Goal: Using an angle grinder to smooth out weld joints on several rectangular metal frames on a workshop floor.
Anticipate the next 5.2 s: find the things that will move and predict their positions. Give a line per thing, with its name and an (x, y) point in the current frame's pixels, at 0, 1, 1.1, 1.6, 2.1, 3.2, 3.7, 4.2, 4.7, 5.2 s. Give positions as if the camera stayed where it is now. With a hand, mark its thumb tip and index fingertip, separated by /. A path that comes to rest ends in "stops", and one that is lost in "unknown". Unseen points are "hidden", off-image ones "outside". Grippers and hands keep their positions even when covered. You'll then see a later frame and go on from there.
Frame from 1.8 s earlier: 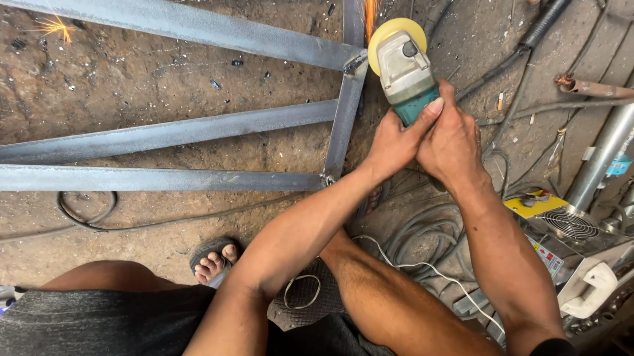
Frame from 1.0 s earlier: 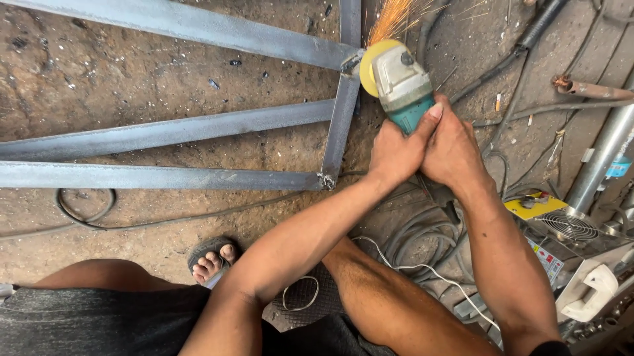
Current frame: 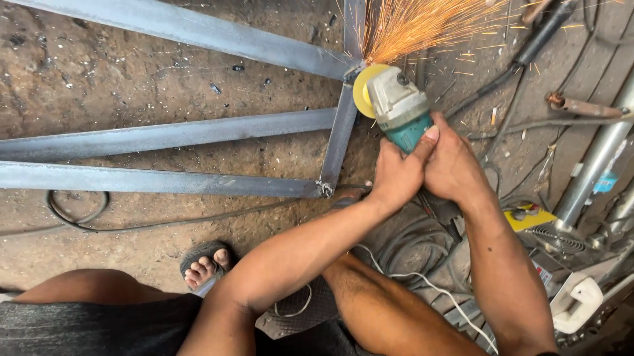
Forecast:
teal angle grinder with yellow disc: (399, 108) (395, 94) (396, 98) (391, 98) (395, 92) (389, 98) (391, 90) (385, 96) (388, 93) (386, 99)
left hand: (440, 125)/(409, 138) (438, 121)/(419, 125) (437, 124)/(419, 128) (425, 128)/(417, 133) (428, 120)/(429, 121) (430, 126)/(427, 120) (428, 125)/(420, 115) (431, 122)/(421, 112) (426, 127)/(417, 115) (426, 129)/(422, 119)
right hand: (423, 142)/(419, 122) (414, 139)/(419, 108) (418, 141)/(421, 108) (420, 132)/(419, 103) (417, 131)/(424, 93) (420, 135)/(419, 95) stops

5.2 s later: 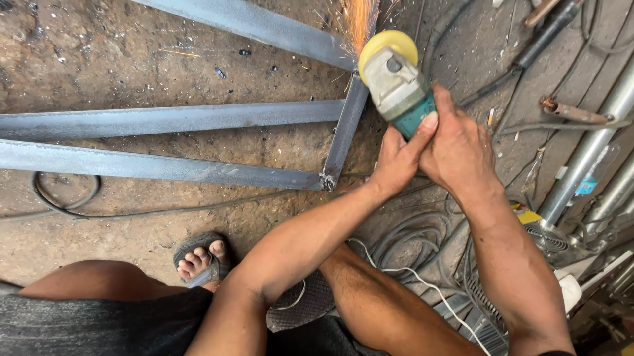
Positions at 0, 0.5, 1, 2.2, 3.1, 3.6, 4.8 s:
left hand: (436, 121)/(431, 112) (439, 122)/(431, 112) (440, 128)/(428, 119) (440, 122)/(430, 117) (453, 119)/(427, 127) (449, 112)/(421, 126) (448, 117)/(427, 122)
right hand: (430, 124)/(430, 85) (428, 127)/(430, 89) (429, 134)/(433, 95) (429, 128)/(430, 89) (437, 133)/(430, 105) (430, 133)/(428, 106) (432, 136)/(426, 103)

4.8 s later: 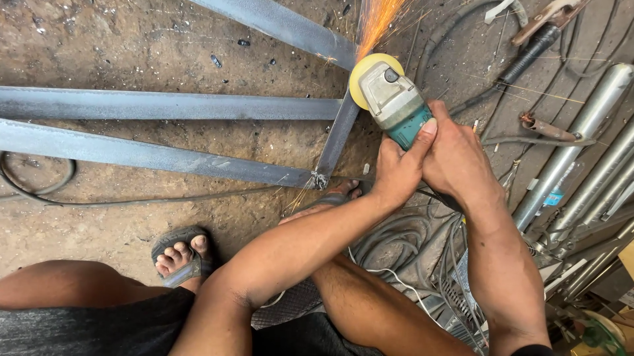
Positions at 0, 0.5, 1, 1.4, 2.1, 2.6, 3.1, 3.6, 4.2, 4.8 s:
teal angle grinder with yellow disc: (394, 103) (398, 99) (398, 98) (406, 96) (408, 89) (404, 95) (400, 93) (407, 89) (413, 90) (414, 85)
left hand: (442, 127)/(419, 131) (440, 128)/(425, 133) (442, 127)/(426, 133) (447, 124)/(431, 128) (447, 119)/(440, 121) (442, 129)/(433, 126) (440, 124)/(430, 119) (442, 124)/(428, 122) (453, 117)/(435, 127) (445, 114)/(441, 137)
right hand: (425, 145)/(421, 113) (429, 138)/(428, 109) (431, 135)/(425, 105) (436, 136)/(429, 106) (432, 129)/(433, 95) (432, 134)/(431, 101) (429, 130)/(427, 94) (433, 134)/(431, 101) (433, 133)/(436, 103) (424, 126)/(434, 104)

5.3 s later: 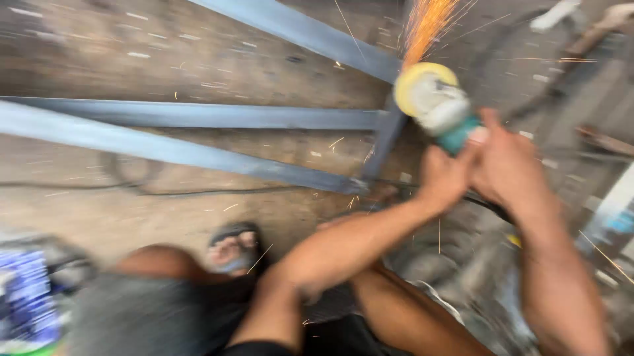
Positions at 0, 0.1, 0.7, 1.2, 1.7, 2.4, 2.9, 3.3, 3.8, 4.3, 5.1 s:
left hand: (481, 140)/(470, 161) (484, 148)/(474, 160) (480, 150)/(465, 152) (489, 152)/(446, 149) (482, 132)/(444, 140) (485, 128)/(446, 139) (486, 133)/(446, 141) (493, 134)/(459, 134) (494, 131)/(469, 124) (491, 127)/(465, 121) (486, 129)/(469, 115)
right hand: (469, 151)/(475, 125) (452, 151)/(461, 117) (451, 184)/(463, 136) (444, 189)/(477, 124) (446, 163)/(471, 104) (439, 159)/(464, 97) (444, 165)/(471, 102) (446, 165)/(477, 103) (447, 169)/(474, 108) (442, 169)/(468, 105) (445, 164)/(466, 102)

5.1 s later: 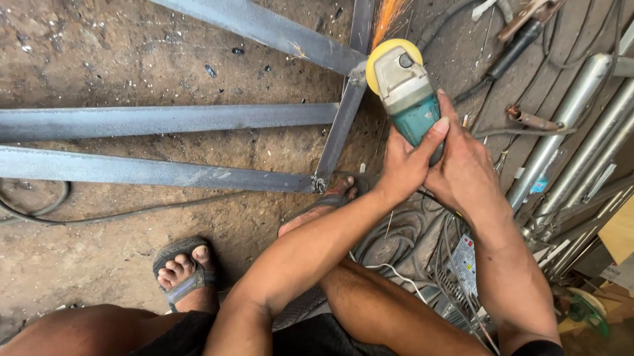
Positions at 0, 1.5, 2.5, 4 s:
teal angle grinder with yellow disc: (407, 95) (411, 93) (405, 103) (419, 112)
left hand: (455, 124)/(435, 109) (464, 115)/(445, 110) (445, 131)/(441, 115) (459, 149)/(427, 131)
right hand: (418, 160)/(435, 97) (431, 163)/(440, 96) (422, 159)/(441, 98) (422, 170)/(447, 127)

